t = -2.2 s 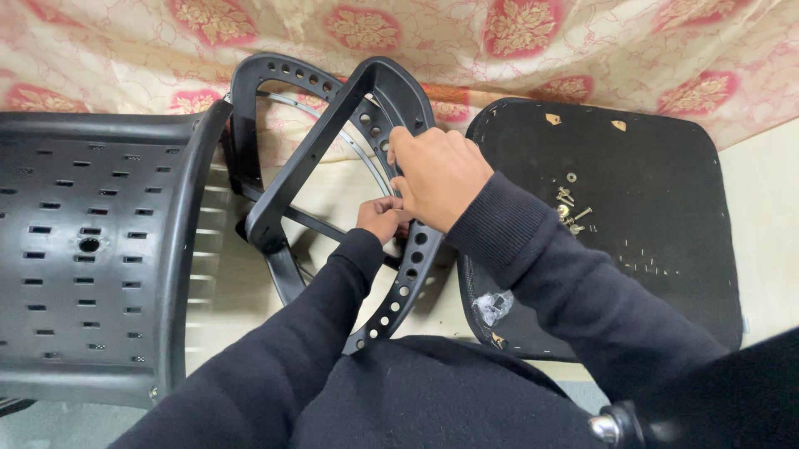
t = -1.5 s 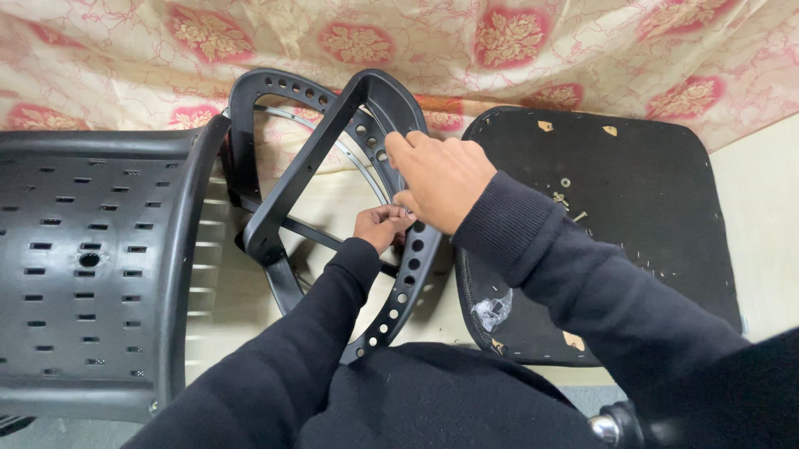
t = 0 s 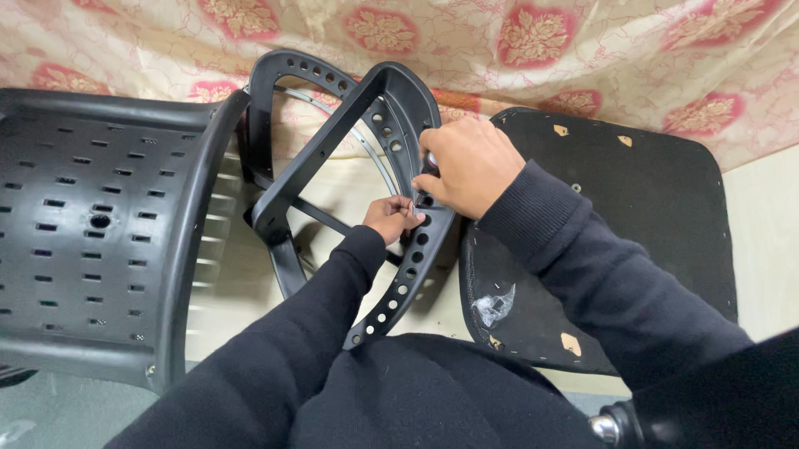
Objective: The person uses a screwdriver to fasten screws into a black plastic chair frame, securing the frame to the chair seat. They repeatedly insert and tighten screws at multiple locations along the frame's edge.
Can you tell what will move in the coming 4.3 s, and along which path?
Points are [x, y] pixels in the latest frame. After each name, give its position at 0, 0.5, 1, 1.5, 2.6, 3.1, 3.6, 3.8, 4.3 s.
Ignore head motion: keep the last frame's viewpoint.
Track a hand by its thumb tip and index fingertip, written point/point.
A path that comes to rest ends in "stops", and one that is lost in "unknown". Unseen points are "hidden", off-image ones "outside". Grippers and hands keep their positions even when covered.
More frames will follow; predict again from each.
screwdriver with black and red handle: [427, 167] [437, 168] [429, 181] [434, 182] [426, 214] [423, 211] [446, 201] [446, 197] [431, 209]
right hand: [420, 183]/[431, 161] [421, 181]/[455, 155] [439, 188]/[428, 167] [437, 193]/[446, 172] [428, 224]/[423, 208] [412, 222]/[431, 201] [426, 210]/[441, 191] [424, 207]/[451, 195] [414, 216]/[415, 194]

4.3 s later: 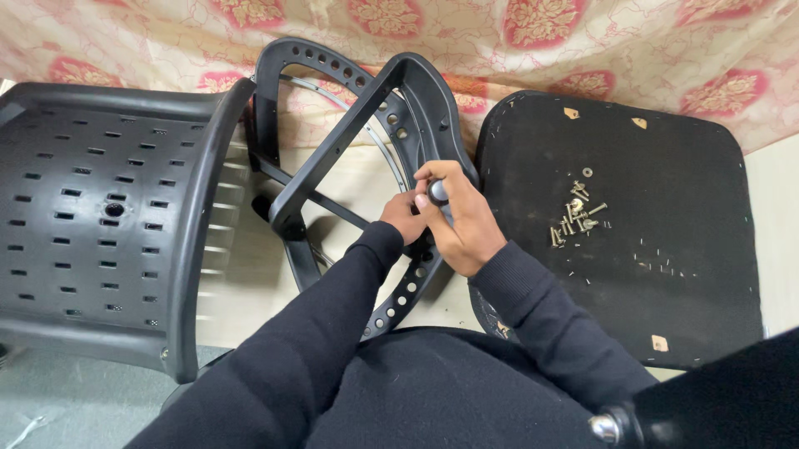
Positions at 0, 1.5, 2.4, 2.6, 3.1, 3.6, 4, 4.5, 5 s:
screwdriver with black and red handle: [438, 193] [432, 179] [433, 182] [436, 184] [428, 191] [418, 195] [429, 184] [433, 177] [421, 180]
right hand: [421, 201]/[422, 178] [442, 199]/[427, 156] [426, 192]/[427, 159] [419, 197]/[428, 165] [425, 204]/[413, 170] [421, 211]/[400, 187] [433, 195]/[419, 157] [429, 182]/[432, 147] [428, 196]/[416, 161]

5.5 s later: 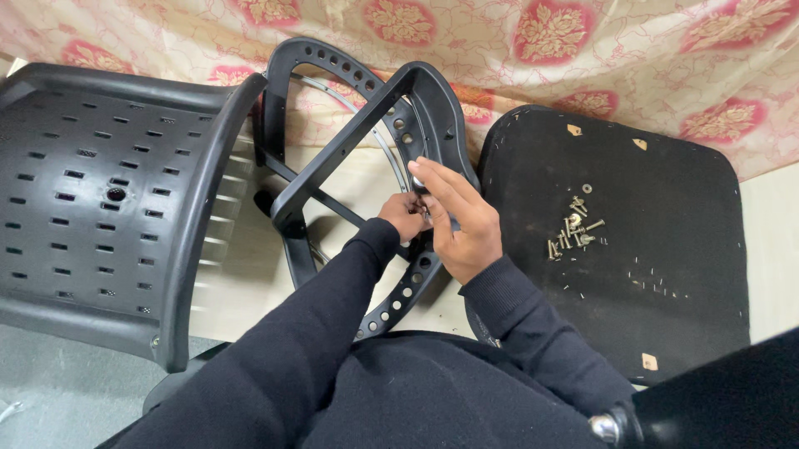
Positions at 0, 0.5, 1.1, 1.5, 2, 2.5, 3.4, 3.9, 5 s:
screwdriver with black and red handle: [419, 186] [420, 179] [419, 191] [421, 187] [437, 183] [425, 186] [410, 199] [434, 181] [437, 185]
right hand: [434, 199]/[416, 164] [423, 198]/[413, 169] [423, 209]/[414, 174] [423, 203]/[422, 171] [434, 193]/[444, 169] [426, 199]/[429, 178] [412, 209]/[404, 177] [432, 199]/[433, 157] [445, 196]/[433, 160]

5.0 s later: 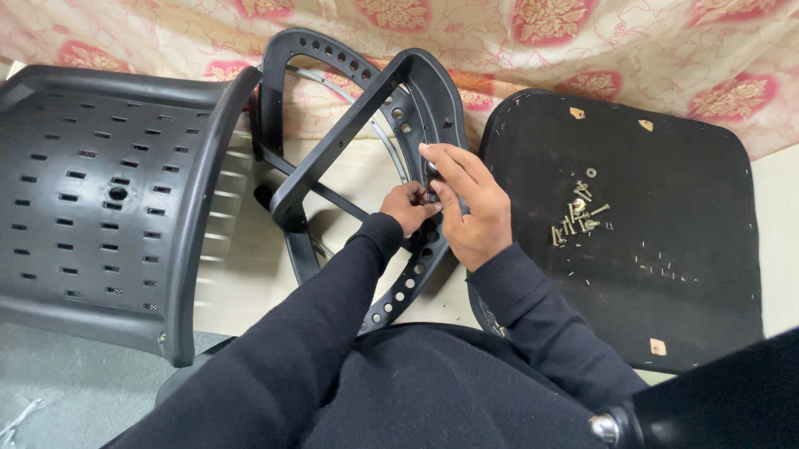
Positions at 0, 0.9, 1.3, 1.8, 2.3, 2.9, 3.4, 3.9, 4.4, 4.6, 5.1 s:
screwdriver with black and red handle: [433, 172] [430, 182] [433, 183] [452, 173] [432, 184] [457, 179] [460, 184] [458, 196] [449, 183] [446, 191] [441, 193]
right hand: [442, 183]/[428, 146] [435, 200]/[417, 162] [422, 197]/[425, 159] [445, 188]/[447, 149] [422, 194]/[432, 160] [440, 189]/[452, 160] [443, 194]/[456, 164] [441, 209]/[455, 175] [444, 203]/[448, 160] [446, 207]/[438, 165] [443, 205]/[428, 175]

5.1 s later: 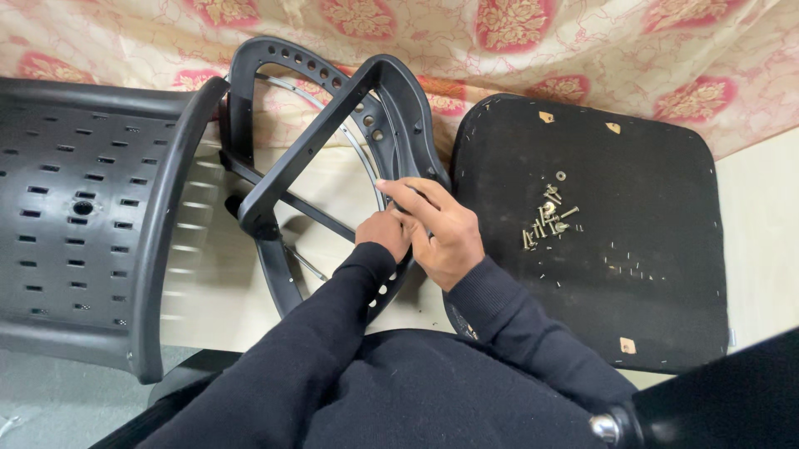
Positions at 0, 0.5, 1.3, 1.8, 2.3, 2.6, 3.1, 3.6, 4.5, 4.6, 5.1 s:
screwdriver with black and red handle: [398, 200] [410, 179] [410, 197] [409, 208] [402, 214] [419, 211] [414, 211] [410, 211] [393, 205] [391, 204] [398, 207]
right hand: [402, 211]/[383, 181] [393, 185]/[401, 159] [400, 209]/[423, 205] [420, 207]/[422, 194] [413, 211]/[433, 196] [429, 218]/[448, 208] [413, 224]/[417, 213] [420, 219]/[432, 210] [396, 207]/[398, 191] [400, 206]/[397, 189] [407, 216]/[410, 203]

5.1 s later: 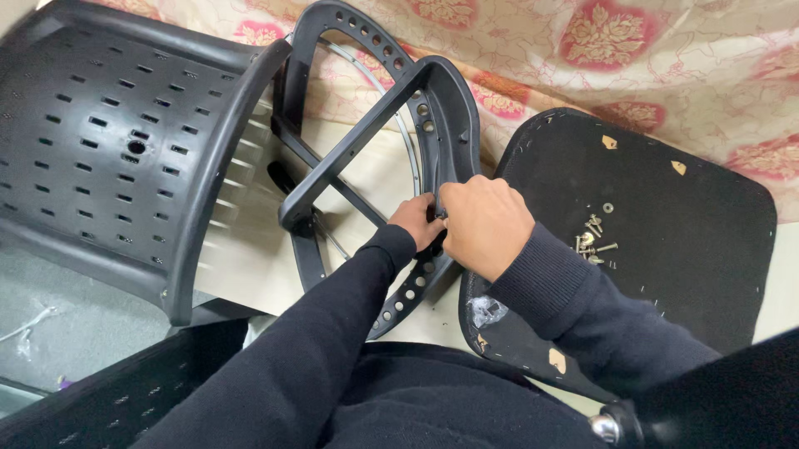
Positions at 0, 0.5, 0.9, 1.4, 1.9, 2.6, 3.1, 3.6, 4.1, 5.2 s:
screwdriver with black and red handle: [443, 216] [446, 213] [450, 222] [443, 226] [449, 229] [443, 227] [573, 173] [617, 313] [605, 313] [595, 307]
left hand: [448, 220]/[435, 210] [451, 225]/[430, 217] [452, 239]/[436, 222] [457, 241]/[438, 223] [456, 241]/[437, 227] [455, 240]/[438, 226] [454, 216]/[439, 222] [447, 218]/[436, 224] [448, 207]/[445, 207] [457, 145]/[453, 143]
right hand: [451, 228]/[457, 214] [453, 225]/[455, 208] [451, 236]/[468, 215] [463, 226]/[475, 217] [457, 241]/[479, 223] [453, 227]/[480, 218] [590, 202]/[569, 191] [573, 291]/[578, 299] [568, 313]/[579, 313] [570, 310]/[573, 315]

